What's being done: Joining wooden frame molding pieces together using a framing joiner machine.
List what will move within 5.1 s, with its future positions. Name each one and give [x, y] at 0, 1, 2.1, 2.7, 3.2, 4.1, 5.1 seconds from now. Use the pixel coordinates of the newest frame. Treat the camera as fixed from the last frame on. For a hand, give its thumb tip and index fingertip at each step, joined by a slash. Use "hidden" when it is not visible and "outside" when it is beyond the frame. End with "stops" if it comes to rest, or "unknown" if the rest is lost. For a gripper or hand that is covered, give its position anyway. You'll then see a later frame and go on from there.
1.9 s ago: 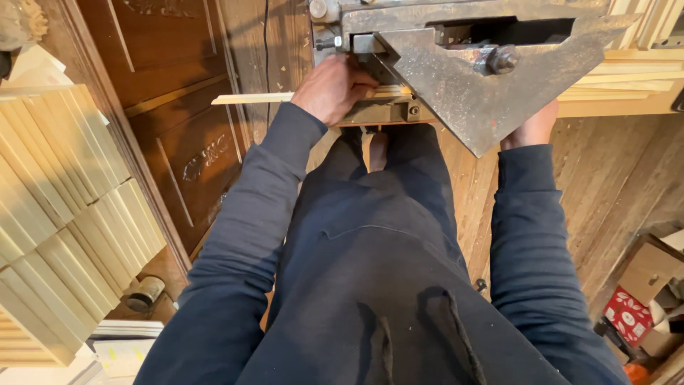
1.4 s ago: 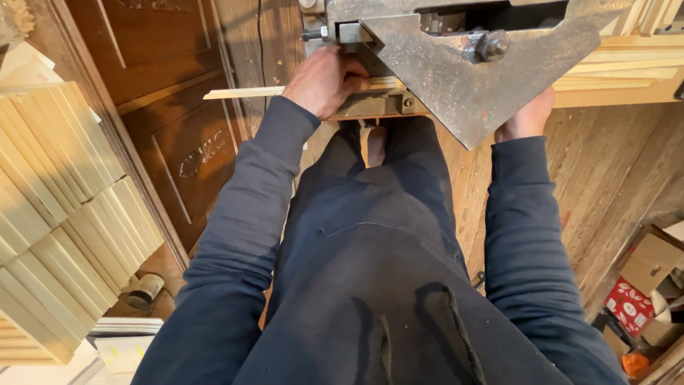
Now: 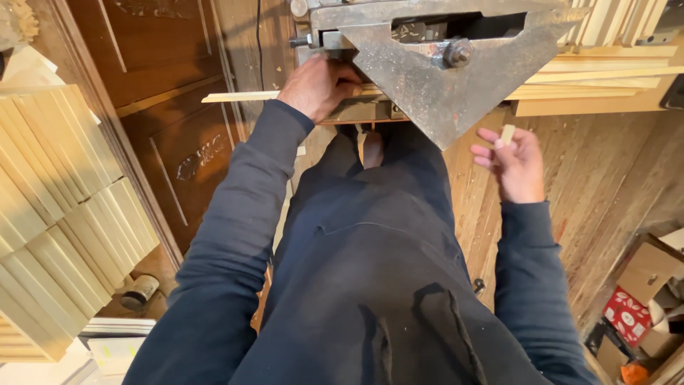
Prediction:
short mitred wooden molding pieces: [276, 95] [272, 98] [270, 96] [269, 96] [268, 96] [264, 99] [252, 100]
long wooden molding strip: [588, 75] [567, 80] [566, 78] [566, 79] [564, 77] [555, 82] [556, 79]
right hand: [498, 142]/[502, 127] [451, 91]/[453, 77] [444, 91]/[447, 72] [445, 95]/[448, 75] [445, 94]/[447, 73] [440, 90]/[455, 67] [443, 94]/[456, 71]

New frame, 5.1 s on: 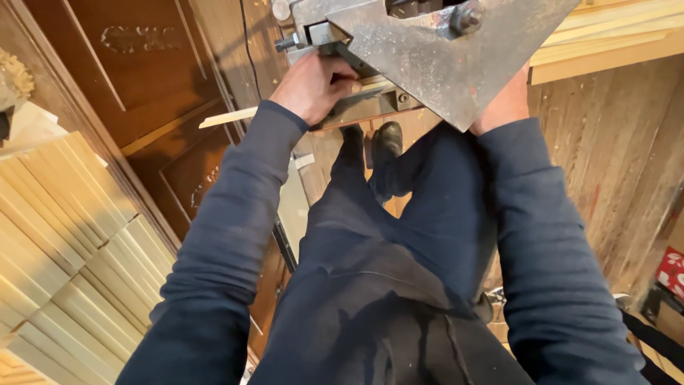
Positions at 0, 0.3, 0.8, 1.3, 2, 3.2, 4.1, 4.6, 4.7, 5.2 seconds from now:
long wooden molding strip: [572, 34] [577, 24] [571, 13] [569, 10] [572, 15] [585, 9] [542, 38] [547, 39] [553, 34] [554, 38]
right hand: [453, 71]/[463, 45] [451, 68]/[463, 43] [456, 68]/[461, 40] [450, 72]/[465, 38] [454, 68]/[466, 39] [459, 72]/[462, 51] [450, 77]/[452, 55] stops

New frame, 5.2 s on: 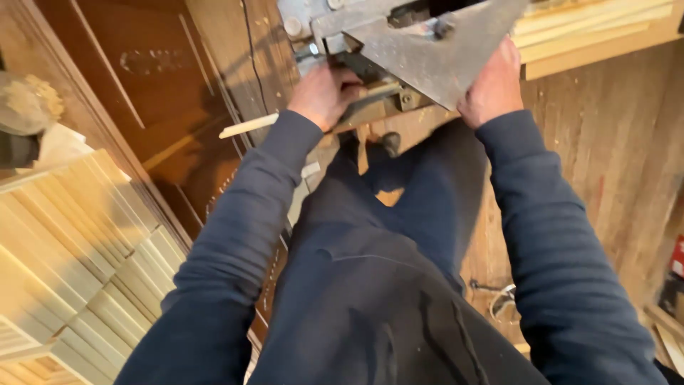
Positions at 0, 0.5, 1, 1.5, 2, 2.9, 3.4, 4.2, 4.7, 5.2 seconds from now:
short mitred wooden molding pieces: [276, 119] [280, 114] [286, 119] [284, 115] [283, 117] [290, 115] stops
long wooden molding strip: [561, 32] [580, 24] [603, 32] [613, 14] [608, 6] [585, 17] stops
small wooden block: hidden hidden hidden hidden hidden [406, 122] [407, 120] [373, 143] stops
right hand: [454, 73]/[455, 50] [451, 77]/[461, 47] [471, 70]/[474, 54] [515, 50]/[513, 39] [529, 50]/[534, 37] [393, 113]/[404, 108] [393, 114]/[400, 108] [362, 134]/[367, 85] [360, 133]/[366, 86] [361, 133]/[364, 79]

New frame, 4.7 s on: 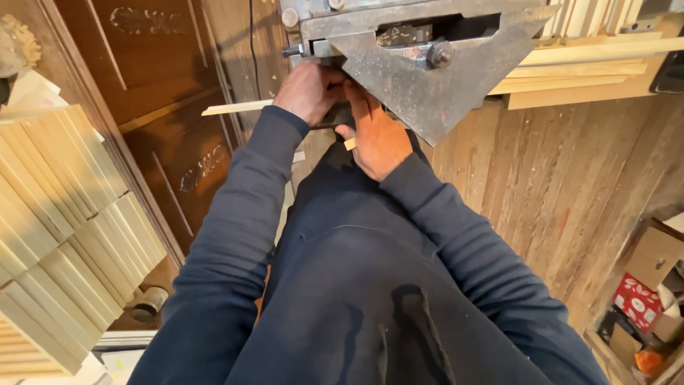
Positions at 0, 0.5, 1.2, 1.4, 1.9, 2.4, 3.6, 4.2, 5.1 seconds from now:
short mitred wooden molding pieces: [271, 104] [272, 104] [280, 106] [263, 106] [271, 101] [267, 99] [262, 92] [239, 94] [236, 93]
small wooden block: [351, 143] [349, 138] [344, 135] [345, 132] [337, 126] [328, 127] [330, 117] [320, 125] [319, 128]
left hand: [343, 91]/[346, 84] [343, 93]/[346, 84] [271, 113]/[261, 105] [212, 120]/[197, 99] [218, 106]/[213, 96] [220, 104]/[214, 93] [138, 124]/[128, 106] [312, 82]/[317, 70] [311, 85]/[318, 74]
right hand: [340, 131]/[351, 85] [340, 131]/[350, 79] [333, 128]/[334, 91] [331, 127]/[334, 90] [331, 129]/[329, 95] [321, 129]/[319, 97] [323, 120]/[323, 84] [312, 117]/[325, 75] [315, 125]/[322, 76]

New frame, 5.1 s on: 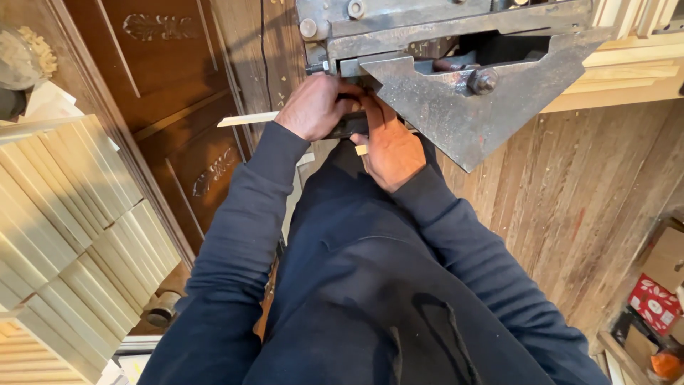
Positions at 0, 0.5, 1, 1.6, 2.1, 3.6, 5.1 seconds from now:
short mitred wooden molding pieces: [276, 115] [274, 116] [273, 116] [270, 114] [268, 116] [322, 107] [324, 106]
small wooden block: [361, 150] [361, 147] [362, 146] [363, 141] [361, 142] [350, 141] [349, 139]
left hand: [353, 104]/[359, 92] [356, 105]/[360, 94] [352, 103]/[362, 97] [355, 101]/[358, 93] [355, 103]/[356, 94] [314, 115]/[305, 106] [318, 109]/[305, 112]
right hand: [357, 146]/[366, 96] [359, 140]/[366, 96] [356, 133]/[364, 93] [363, 130]/[370, 94] [360, 132]/[362, 93] [349, 129]/[357, 95] [350, 130]/[356, 97]

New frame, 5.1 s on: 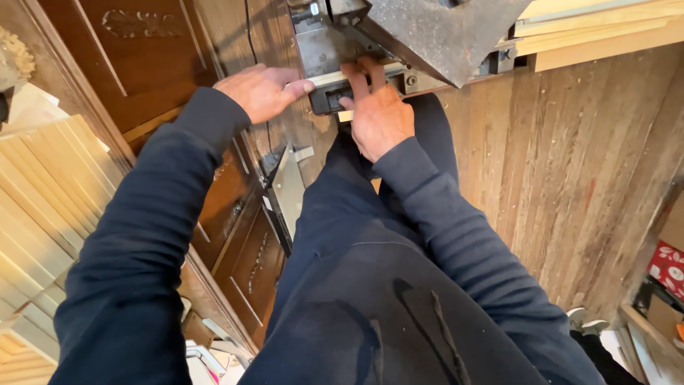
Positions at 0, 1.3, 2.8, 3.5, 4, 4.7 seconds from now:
short mitred wooden molding pieces: [316, 81] [318, 82] [214, 143] [159, 168] [342, 172] [381, 197]
small wooden block: [345, 115] [349, 116] [334, 112] [323, 184] [396, 198] [454, 192]
left hand: [310, 84]/[297, 92] [312, 87]/[298, 91] [192, 154]/[237, 181] [135, 175]/[194, 178] [325, 216]/[290, 197] [346, 232]/[343, 218]
right hand: [346, 106]/[349, 69] [348, 104]/[351, 69] [348, 102]/[345, 79] [330, 176]/[330, 168] [374, 194]/[352, 182] [453, 183]/[415, 153]

